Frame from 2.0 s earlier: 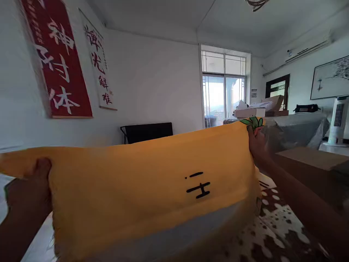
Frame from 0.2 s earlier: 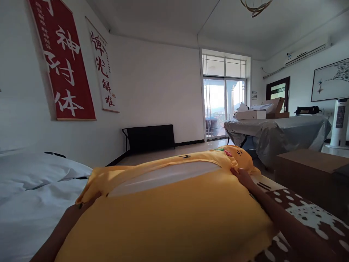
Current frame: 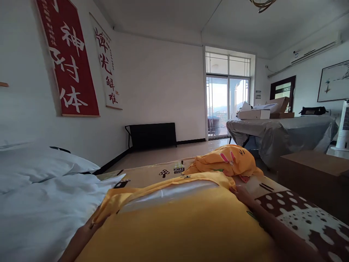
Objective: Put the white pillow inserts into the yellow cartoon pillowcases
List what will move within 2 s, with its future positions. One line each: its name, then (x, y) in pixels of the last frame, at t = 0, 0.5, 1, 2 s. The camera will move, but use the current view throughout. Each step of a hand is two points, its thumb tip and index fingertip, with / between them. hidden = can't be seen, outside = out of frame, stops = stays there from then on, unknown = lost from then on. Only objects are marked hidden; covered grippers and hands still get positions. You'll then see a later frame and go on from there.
yellow cartoon pillowcase: (169, 222) (172, 223) (178, 225) (170, 190)
white pillow insert: (169, 195) (168, 183) (166, 199) (163, 208)
right hand: (230, 185)/(234, 192) (241, 202)/(237, 208) (222, 189)/(217, 185) (219, 185)/(208, 183)

